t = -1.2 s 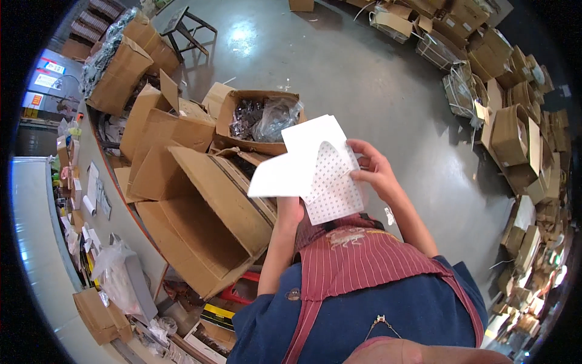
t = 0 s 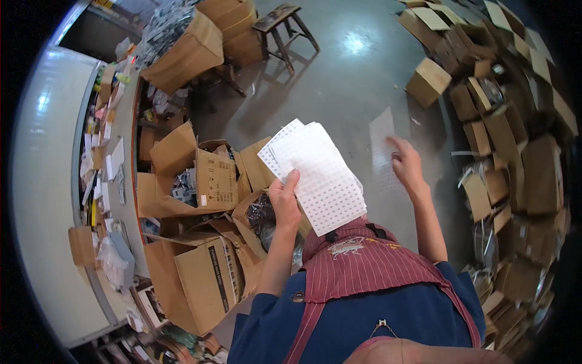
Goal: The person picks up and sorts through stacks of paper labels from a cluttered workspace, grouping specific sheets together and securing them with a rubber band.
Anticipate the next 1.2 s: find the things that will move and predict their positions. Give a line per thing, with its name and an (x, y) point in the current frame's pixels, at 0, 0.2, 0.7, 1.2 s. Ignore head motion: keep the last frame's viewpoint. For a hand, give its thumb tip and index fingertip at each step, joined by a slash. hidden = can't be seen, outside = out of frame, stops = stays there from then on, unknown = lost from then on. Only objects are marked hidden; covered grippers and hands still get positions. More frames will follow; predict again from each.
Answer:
stack of white label sheets: (314, 177) (287, 142) (239, 61) (194, 52)
translucent dotted backing sheet: (384, 148) (321, 113) hidden hidden
left hand: (294, 172)/(300, 167) (271, 143)/(273, 138) (224, 63)/(231, 64) (182, 60)/(184, 62)
right hand: (396, 155)/(392, 137) (329, 120)/(327, 118) (250, 44)/(251, 48) (200, 37)/(202, 39)

